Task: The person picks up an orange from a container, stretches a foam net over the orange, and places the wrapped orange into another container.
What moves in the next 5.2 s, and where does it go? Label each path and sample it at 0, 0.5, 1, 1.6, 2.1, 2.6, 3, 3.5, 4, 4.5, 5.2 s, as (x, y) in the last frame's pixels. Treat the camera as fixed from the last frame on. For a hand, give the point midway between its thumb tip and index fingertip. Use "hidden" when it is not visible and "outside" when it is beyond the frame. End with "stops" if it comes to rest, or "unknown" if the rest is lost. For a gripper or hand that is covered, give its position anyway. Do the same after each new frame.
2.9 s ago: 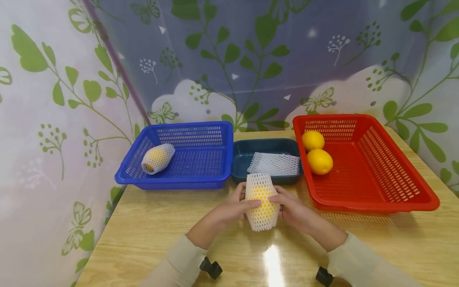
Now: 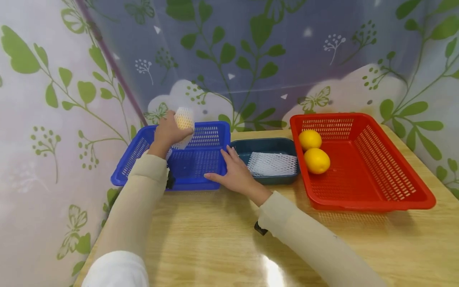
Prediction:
orange wrapped in white foam net: (184, 125) (182, 123) (183, 139) (186, 149) (187, 151) (185, 152) (180, 154) stops
left hand: (186, 123) (183, 122) (182, 135) (186, 150) (187, 151) (188, 136) (198, 128) (222, 125) (263, 139) (293, 156) unknown

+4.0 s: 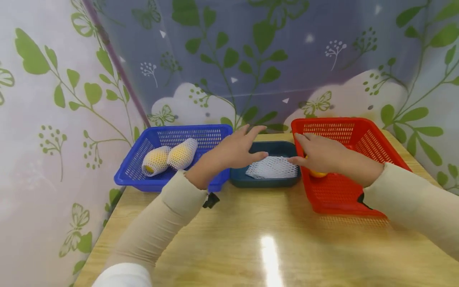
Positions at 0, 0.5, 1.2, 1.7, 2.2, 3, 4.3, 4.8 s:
orange: (318, 171) (318, 171) (318, 171) (318, 165) (318, 166) (325, 163) (310, 138) (281, 155)
left hand: (265, 141) (294, 159) unknown
right hand: (288, 149) (311, 142) (309, 147) (307, 156) (306, 158) (312, 155) (300, 126) (278, 148)

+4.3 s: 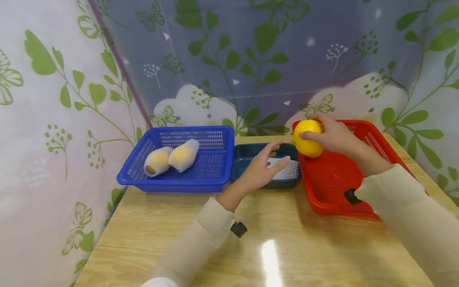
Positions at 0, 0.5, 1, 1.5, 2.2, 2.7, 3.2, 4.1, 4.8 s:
orange: (310, 139) (281, 155) (271, 184) (268, 202) (266, 210) (265, 216) (265, 218) stops
left hand: (283, 149) (255, 143) (259, 171) (261, 193) (263, 201) (263, 207) (263, 208) (266, 209) (266, 212)
right hand: (300, 127) (278, 149) (270, 179) (267, 198) (264, 203) (265, 208) (264, 211) (275, 186) (268, 152)

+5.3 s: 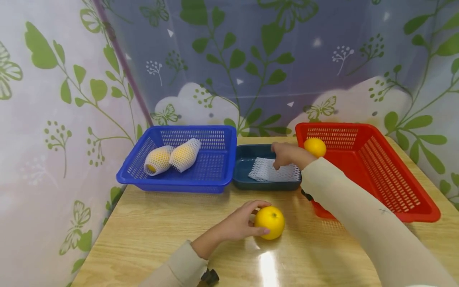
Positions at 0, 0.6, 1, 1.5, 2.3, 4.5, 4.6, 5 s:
white foam net sleeve: (276, 170) (272, 169) (271, 168) (278, 160) (277, 156) (252, 192) (255, 189) (273, 184)
right hand: (271, 158) (276, 162) (275, 158) (277, 152) (279, 149) (265, 176) (266, 178) (268, 181)

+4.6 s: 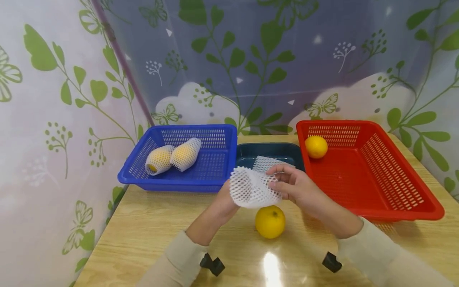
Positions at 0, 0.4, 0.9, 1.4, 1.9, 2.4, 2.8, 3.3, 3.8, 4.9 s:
orange: (270, 222) (270, 222) (270, 222) (270, 222) (270, 222) (270, 223) (270, 222) (270, 222) (268, 209) (269, 189)
white foam net sleeve: (255, 188) (272, 183) (270, 196) (272, 206) (270, 210) (272, 217) (273, 216) (272, 214) (270, 199) (271, 181)
left hand: (252, 178) (252, 178) (258, 195) (256, 206) (256, 210) (256, 213) (256, 208) (258, 209) (256, 194) (252, 176)
right hand: (266, 177) (269, 180) (275, 193) (280, 201) (279, 207) (280, 209) (281, 207) (279, 205) (274, 192) (277, 179)

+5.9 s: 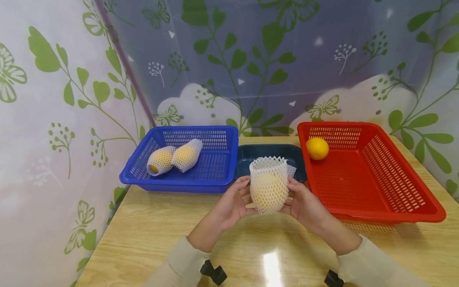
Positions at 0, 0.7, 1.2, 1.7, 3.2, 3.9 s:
white foam net sleeve: (269, 185) (269, 190) (269, 192) (268, 194) (272, 198) (267, 195)
left hand: (250, 179) (251, 181) (253, 184) (252, 181) (251, 179) (258, 185)

